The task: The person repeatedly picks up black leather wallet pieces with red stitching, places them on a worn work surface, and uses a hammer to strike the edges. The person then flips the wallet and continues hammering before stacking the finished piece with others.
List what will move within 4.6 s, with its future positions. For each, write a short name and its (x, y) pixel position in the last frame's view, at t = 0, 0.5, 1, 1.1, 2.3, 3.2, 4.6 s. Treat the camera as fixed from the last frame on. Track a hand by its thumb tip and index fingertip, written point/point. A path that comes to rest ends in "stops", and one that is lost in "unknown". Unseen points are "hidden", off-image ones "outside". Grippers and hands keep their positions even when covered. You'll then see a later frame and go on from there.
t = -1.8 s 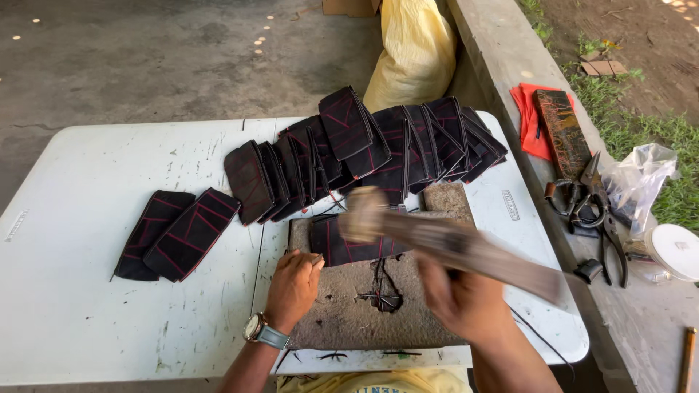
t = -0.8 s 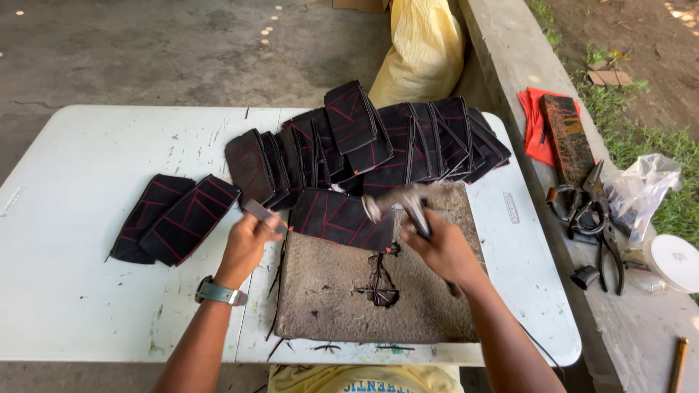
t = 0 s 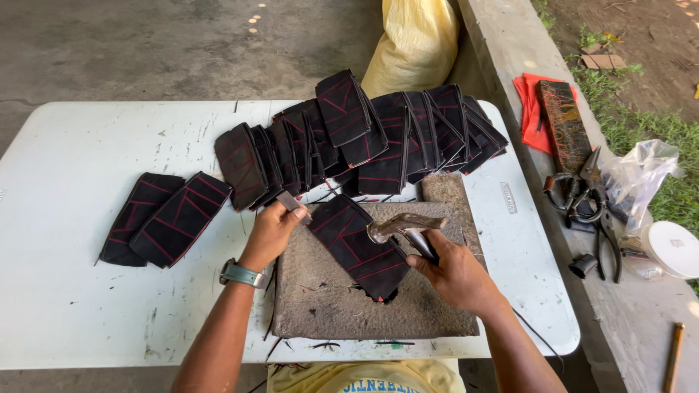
metal hammer: (415, 234) (412, 223) (525, 125) (487, 125) (474, 275) stops
flat metal chisel blade: (292, 204) (295, 208) (309, 212) (308, 210) (279, 251) (313, 286) (362, 259)
black wallet with red stitching: (358, 247) (358, 247) (358, 247) (358, 247) (346, 255) (357, 289) (447, 233)
left hand: (302, 208)/(303, 208) (306, 215)/(305, 213) (315, 217)/(308, 217) (313, 216)/(307, 215) (288, 250)/(287, 246) (312, 305)/(319, 306) (379, 266)/(376, 272)
right hand: (408, 260)/(424, 255) (406, 250)/(423, 241) (466, 161)/(485, 136) (430, 152)/(452, 126) (338, 243)/(352, 196) (371, 294)/(369, 272) (420, 288)/(398, 278)

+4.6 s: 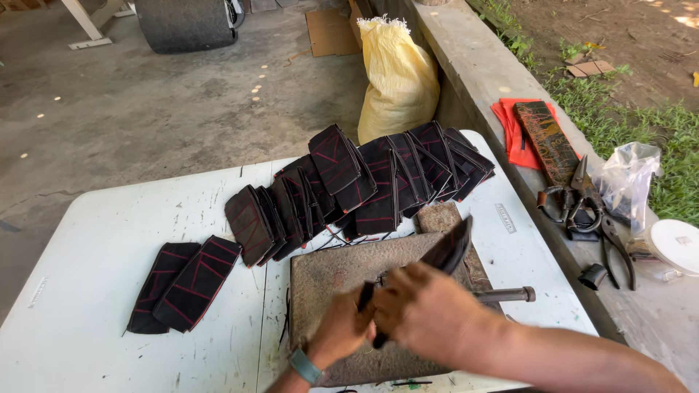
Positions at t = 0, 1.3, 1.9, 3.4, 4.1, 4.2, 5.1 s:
metal hammer: (486, 296) (486, 296) (486, 296) (486, 296) (486, 296) (486, 296) (436, 302)
flat metal chisel blade: (365, 296) (334, 329) (293, 260) (277, 315) (274, 292) (292, 275) (314, 287)
black wallet with red stitching: (437, 260) (348, 316) (293, 340) (340, 273) (341, 273) (342, 272) (317, 258)
left hand: (382, 301)/(381, 307) (358, 343)/(361, 347) (326, 275)/(327, 270) (285, 315)/(290, 307) (283, 293)/(288, 285) (299, 277)/(303, 271) (323, 293)/(321, 285)
right hand: (415, 318)/(392, 312) (366, 304)/(339, 276) (338, 354)/(360, 280) (374, 275)/(353, 282) (331, 325)/(335, 273) (322, 339)/(320, 289) (446, 311)/(440, 283)

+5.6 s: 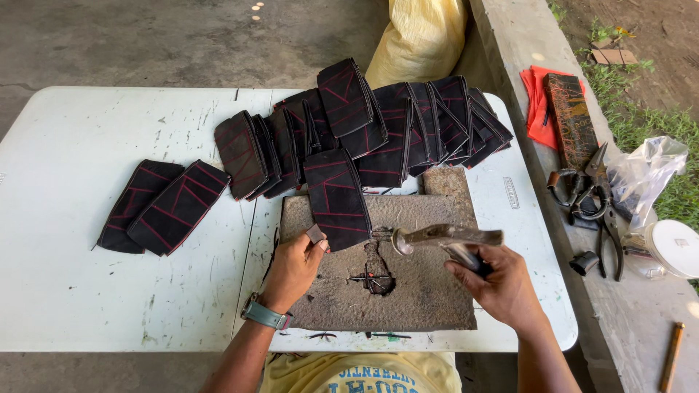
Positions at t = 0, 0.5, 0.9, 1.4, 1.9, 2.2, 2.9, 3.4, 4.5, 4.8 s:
metal hammer: (453, 245) (607, 230) (389, 221) (400, 207) (364, 231) (370, 218) (591, 143) (421, 214) (420, 262) (433, 265)
flat metal chisel blade: (316, 235) (329, 241) (326, 245) (323, 251) (298, 215) (290, 224) (306, 230) (302, 231) (309, 241) (312, 238)
black wallet with red stitching: (337, 200) (337, 200) (337, 200) (337, 200) (337, 200) (337, 200) (337, 200) (337, 200) (337, 200) (367, 207)
left hand: (325, 243)/(322, 239) (333, 246)/(327, 243) (328, 249)/(323, 250) (326, 264)/(324, 261) (305, 226)/(295, 230) (304, 226)/(298, 233) (315, 234)/(305, 240) (312, 233)/(301, 242) (317, 242)/(310, 238) (320, 241)/(308, 238)
right hand: (451, 269)/(460, 258) (547, 225)/(550, 224) (400, 230)/(390, 210) (416, 220)/(417, 205) (379, 234)/(384, 228) (384, 233)/(397, 234) (521, 169)/(550, 159) (441, 222)/(436, 212) (427, 281)/(417, 248) (383, 212)/(401, 209)

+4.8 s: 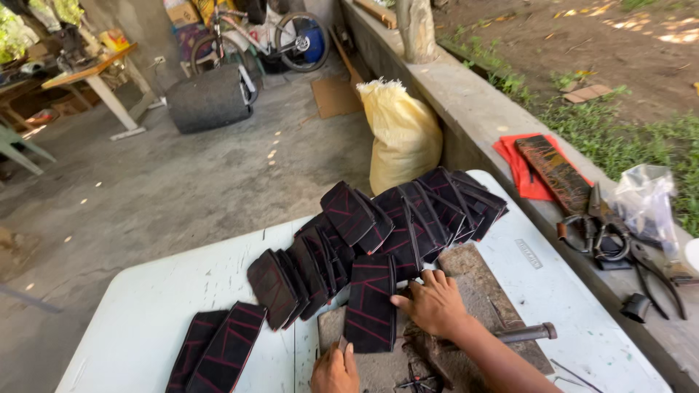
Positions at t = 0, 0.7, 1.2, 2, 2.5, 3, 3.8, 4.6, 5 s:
flat metal chisel blade: (342, 344) (326, 347) (333, 336) outside hidden hidden hidden outside (350, 348)
black wallet with red stitching: (371, 302) (396, 258) (396, 281) (308, 332) (267, 341) (262, 346) (254, 361) (208, 378) (208, 378)
black wallet with red stitching: (272, 288) (272, 288) (272, 288) (272, 288) (272, 288) (272, 288) (252, 285) outside (360, 280)
black wallet with red stitching: (227, 349) (227, 349) (227, 349) (227, 349) (227, 349) (227, 349) (216, 343) (181, 366) (181, 366)
left hand: (350, 345)/(338, 345) (338, 344)/(343, 341) (359, 333)/(358, 322) (264, 374)/(273, 373) outside (236, 375)/(218, 376) (224, 390)/outside (204, 389)/(210, 386) (350, 357)/(347, 355)
right hand: (395, 300)/(413, 291) (424, 270)/(440, 252) (425, 292)/(434, 268) (417, 319)/(411, 308) (409, 348)/(404, 334) (400, 345)/(400, 335) (280, 307)/(287, 286) (386, 351)/(369, 348) (401, 269)/(390, 255)

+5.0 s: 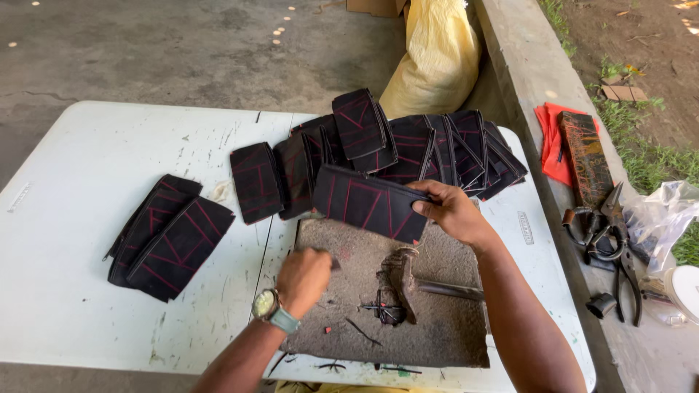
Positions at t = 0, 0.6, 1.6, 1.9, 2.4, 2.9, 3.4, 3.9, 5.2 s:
metal hammer: (428, 287) (435, 285) (466, 292) (477, 295) (478, 285) (468, 258) (435, 265) (399, 263) (369, 285)
flat metal chisel blade: (331, 263) (291, 278) (299, 247) (295, 253) (299, 258) (312, 267) (322, 268) (317, 270) (309, 268)
black wallet with red stitching: (369, 204) (368, 254) stops
left hand: (329, 271)/(326, 268) (295, 284)/(302, 284) (310, 251)/(308, 247) (304, 257)/(302, 254) (305, 266)/(302, 261) (321, 274)/(318, 270) (325, 276)/(320, 272) (321, 276)/(319, 271) (316, 261)/(303, 265)
right hand: (414, 207)/(406, 190) (433, 303)/(436, 271) (471, 313)/(482, 311) (473, 321)/(483, 302) (478, 315)/(492, 310) (456, 286)/(470, 283) (424, 281)/(431, 284) (419, 261)/(412, 259) (381, 298)/(388, 281)

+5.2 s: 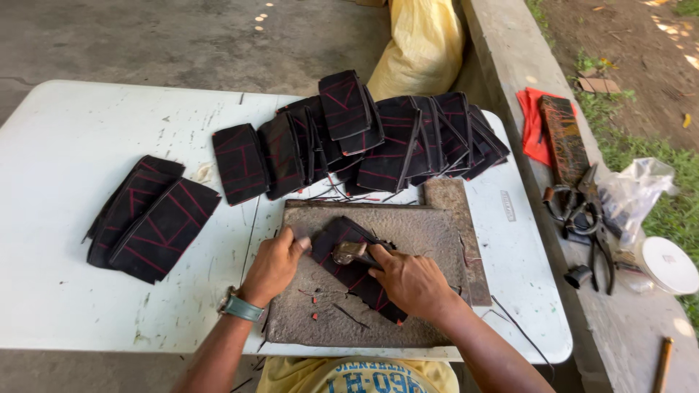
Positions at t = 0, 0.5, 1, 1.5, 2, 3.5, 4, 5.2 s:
metal hammer: (360, 254) (416, 216) (501, 226) (335, 236) (437, 257) (532, 291) stops
flat metal chisel blade: (300, 242) (299, 230) (305, 234) (304, 237) (304, 241) (305, 232) (331, 238) (285, 257)
black wallet with red stitching: (358, 271) (358, 271) (358, 271) (358, 271) (358, 271) (402, 270) (407, 298) (372, 295)
left hand: (307, 235)/(294, 240) (309, 237)/(303, 240) (316, 239)/(304, 247) (318, 241)/(305, 249) (313, 245)/(302, 249) (323, 236)/(332, 232) (343, 256)/(352, 255) (310, 282)/(307, 287)
right hand: (372, 267)/(379, 251) (416, 244)/(420, 228) (468, 250)/(482, 238) (360, 232)/(365, 221) (420, 257)/(421, 230) (431, 251)/(447, 239) (416, 273)/(410, 245) (376, 296)/(371, 248)

